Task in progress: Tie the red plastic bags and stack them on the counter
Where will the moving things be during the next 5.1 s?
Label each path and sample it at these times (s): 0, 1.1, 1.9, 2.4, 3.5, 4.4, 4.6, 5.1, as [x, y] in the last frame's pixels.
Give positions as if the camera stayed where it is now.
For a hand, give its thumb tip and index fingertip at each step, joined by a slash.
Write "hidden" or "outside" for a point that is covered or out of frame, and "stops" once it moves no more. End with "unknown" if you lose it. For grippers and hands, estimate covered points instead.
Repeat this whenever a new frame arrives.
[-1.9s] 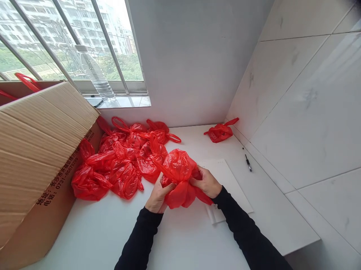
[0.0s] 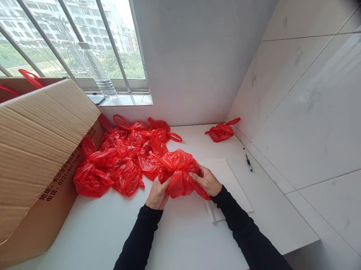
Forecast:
left hand: [176, 177]/[175, 166] [176, 181]/[177, 177] [178, 188]/[179, 171] [176, 176]/[176, 168] [182, 180]/[181, 173] [182, 178]/[178, 171] [179, 176]/[177, 170] [178, 179]/[178, 170]
right hand: [191, 174]/[185, 169] [192, 168]/[188, 169] [193, 172]/[189, 162] [192, 175]/[190, 166] [193, 169]/[186, 169] [186, 182]/[183, 173] [186, 179]/[184, 174] [187, 180]/[186, 171]

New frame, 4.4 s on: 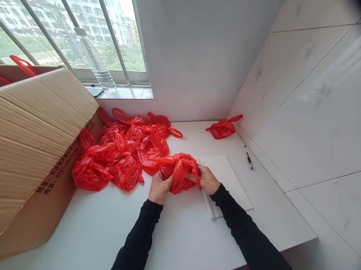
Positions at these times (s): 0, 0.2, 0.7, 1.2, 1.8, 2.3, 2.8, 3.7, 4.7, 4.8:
red plastic bag: [180, 173] [181, 171] [181, 168] [179, 167] [177, 182] [169, 204] [150, 204] [146, 217] [130, 228] [110, 224]
left hand: [181, 173]/[178, 166] [179, 171]/[177, 166] [178, 175]/[177, 166] [177, 172]/[175, 166] [167, 170]/[171, 170] [158, 182]/[151, 190] [121, 181]/[118, 190] [126, 187]/[123, 202] [122, 215]/[119, 221] [99, 215]/[94, 221]
right hand: [186, 178]/[183, 169] [186, 175]/[183, 169] [186, 176]/[186, 167] [188, 171]/[187, 162] [196, 184]/[189, 189] [193, 201]/[183, 210] [189, 202]/[173, 214] [174, 207]/[162, 221] [173, 217]/[159, 207] [177, 207]/[165, 198]

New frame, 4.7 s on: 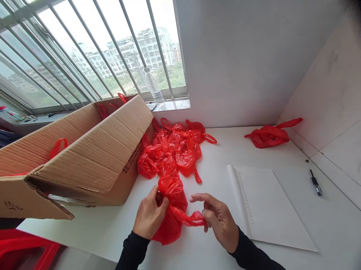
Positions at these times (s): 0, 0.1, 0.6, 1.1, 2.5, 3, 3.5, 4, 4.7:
red plastic bag: [170, 208] [158, 201] [145, 184] [146, 189] [161, 128] [161, 124] stops
red plastic bag: [269, 137] [269, 137] [269, 137] [269, 137] [269, 137] [269, 137] [261, 131] [243, 136] [209, 163]
left hand: [165, 197]/[163, 200] [152, 191]/[150, 194] [139, 197]/[134, 180] [144, 191]/[139, 185] [167, 131]/[164, 128] [182, 143]/[181, 135] unknown
right hand: [203, 212]/[192, 200] [207, 205]/[197, 194] [201, 207]/[194, 199] [201, 206]/[194, 200] unknown

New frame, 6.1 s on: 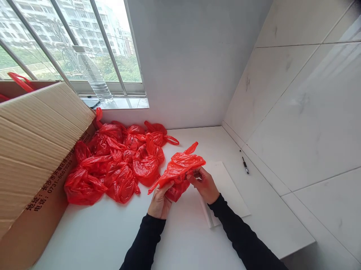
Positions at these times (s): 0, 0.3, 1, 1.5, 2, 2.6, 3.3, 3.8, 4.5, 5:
red plastic bag: [179, 174] [180, 171] [174, 170] [176, 177] [178, 173] [180, 174] [184, 166] [183, 165] [181, 164] [180, 164]
left hand: [174, 180]/[172, 173] [171, 178]/[169, 170] [171, 178]/[170, 170] [178, 186]/[175, 174] [176, 181]/[174, 169] [180, 191]/[176, 176] [179, 186]/[177, 171] [176, 178]/[178, 174] [179, 183]/[178, 176] [177, 180]/[177, 175]
right hand: [188, 176]/[190, 174] [191, 174]/[193, 174] [185, 180]/[187, 170] [189, 177]/[188, 174] [190, 175]/[191, 173] [188, 179]/[193, 173] [194, 173]/[198, 169] [193, 174]/[196, 167] [189, 179]/[194, 164] [187, 181]/[192, 165]

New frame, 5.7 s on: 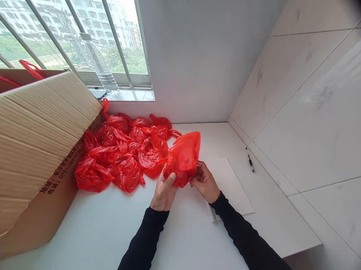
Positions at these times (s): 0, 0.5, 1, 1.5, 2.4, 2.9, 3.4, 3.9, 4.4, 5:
red plastic bag: [183, 160] [182, 174] [184, 184] [187, 200] [168, 224] [153, 184] [137, 145] [129, 127] [128, 128] [123, 133]
left hand: [176, 172]/[176, 161] [172, 174]/[165, 162] [156, 173]/[165, 172] [130, 186]/[140, 203] [152, 216]/[150, 219] [144, 174]/[141, 168] unknown
right hand: [189, 178]/[191, 166] [195, 169]/[192, 166] [202, 164]/[191, 164] [207, 166]/[198, 177] [182, 252]/[164, 248] [195, 183]/[187, 189] [187, 179]/[180, 186] [180, 181]/[175, 191] [179, 183]/[173, 192] [175, 186]/[171, 192]

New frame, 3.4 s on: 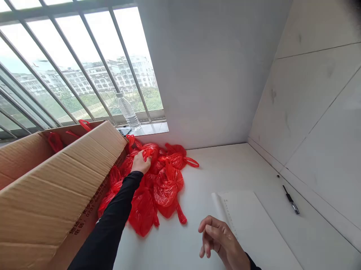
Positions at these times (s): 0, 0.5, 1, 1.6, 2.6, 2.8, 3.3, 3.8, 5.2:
red plastic bag: [156, 177] [150, 155] [150, 157] [145, 162] stops
right hand: [206, 225]/[200, 233] [199, 225]/[194, 236] [197, 227]/[193, 237] [194, 232]/[190, 237] [192, 238]/[189, 243] [192, 240]/[189, 245] [192, 246]/[189, 248] [193, 247]/[190, 249] [191, 233]/[186, 239]

